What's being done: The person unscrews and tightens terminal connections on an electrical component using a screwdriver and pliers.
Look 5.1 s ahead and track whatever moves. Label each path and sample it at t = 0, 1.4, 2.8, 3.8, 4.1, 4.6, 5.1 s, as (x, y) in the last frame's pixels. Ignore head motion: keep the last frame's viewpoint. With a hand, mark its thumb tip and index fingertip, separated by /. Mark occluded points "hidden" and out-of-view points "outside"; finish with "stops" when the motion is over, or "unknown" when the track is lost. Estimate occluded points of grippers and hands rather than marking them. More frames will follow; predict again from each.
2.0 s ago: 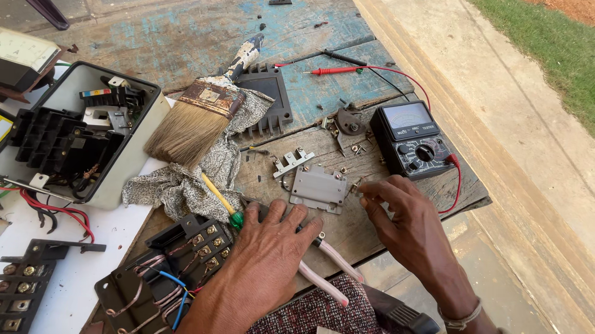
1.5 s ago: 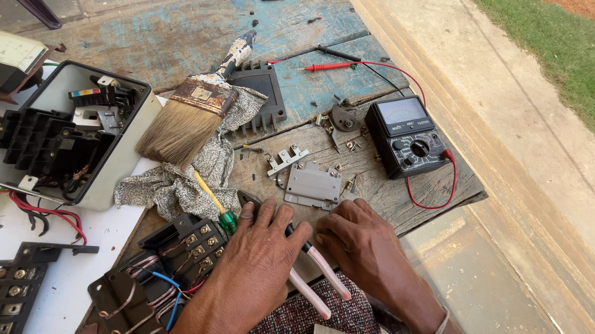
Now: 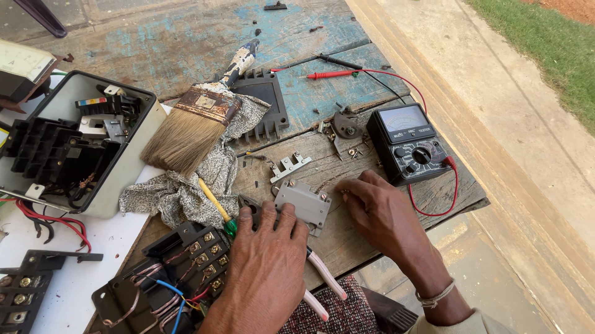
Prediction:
small brass screw: hidden hidden (352, 213) (346, 214) (335, 224) (328, 229) (333, 237)
small metal washer: hidden hidden hidden (327, 219) (330, 221) (326, 229) (332, 238)
left hand: (297, 262)/(295, 218) (355, 244)/(344, 193) (331, 233)/(325, 217) (322, 221)/(328, 216) (327, 223)/(330, 223) (323, 229)/(322, 236) (328, 241)/(325, 247)
right hand: (348, 198)/(340, 187) (360, 202)/(353, 169) (359, 215)/(353, 211) (356, 218)/(349, 208) (341, 227)/(337, 220) (337, 233)/(330, 224) (340, 237)/(334, 233)

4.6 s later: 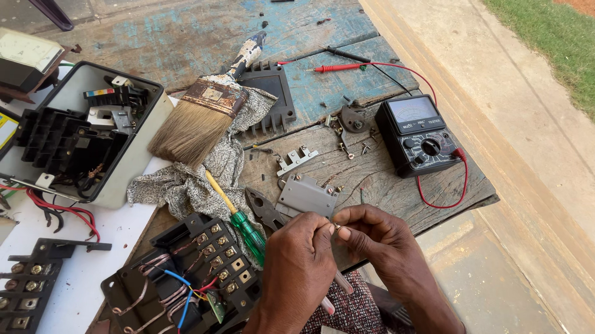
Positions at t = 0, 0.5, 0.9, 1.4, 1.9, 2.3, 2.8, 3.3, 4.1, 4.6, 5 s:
green-handled screwdriver: (237, 217) (237, 217) (237, 217) (237, 217) (237, 217) (241, 223) (297, 205) (209, 241) (170, 286) (187, 275) (150, 313)
small brass screw: (336, 225) (340, 234) (329, 241) (311, 251) (179, 249) (162, 255) (176, 283) (196, 297) (198, 298) outside outside
left hand: (330, 225)/(330, 232) (336, 238)/(332, 243) (334, 261)/(342, 236) (302, 262)/(309, 239) (184, 252)/(186, 232) (164, 259)/(172, 239) (171, 288)/(177, 272) (191, 304)/(195, 288) (189, 299)/(194, 285) (198, 278)/(188, 245) (191, 272)/(180, 241)
right hand: (345, 230)/(337, 221) (347, 234)/(341, 230) (348, 241)/(345, 217) (348, 231)/(341, 221) (261, 269)/(270, 234) (259, 261)/(272, 238) (369, 166)/(330, 163) (220, 157)/(190, 196) (108, 240)/(121, 272) (159, 212)/(168, 275) (42, 296)/outside

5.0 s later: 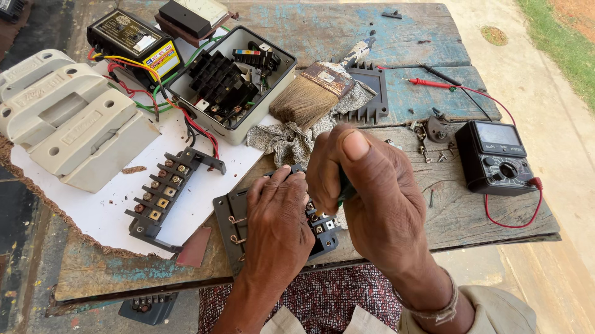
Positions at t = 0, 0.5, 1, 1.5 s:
small brass screw: (314, 217) (316, 219) (313, 216) (301, 216)
left hand: (299, 204)/(302, 175) (301, 201)/(309, 178) (308, 200)/(311, 184) (310, 194)/(311, 185)
right hand: (362, 130)/(338, 190) (385, 104)/(349, 150) (373, 98)/(349, 153) (385, 100)/(335, 157)

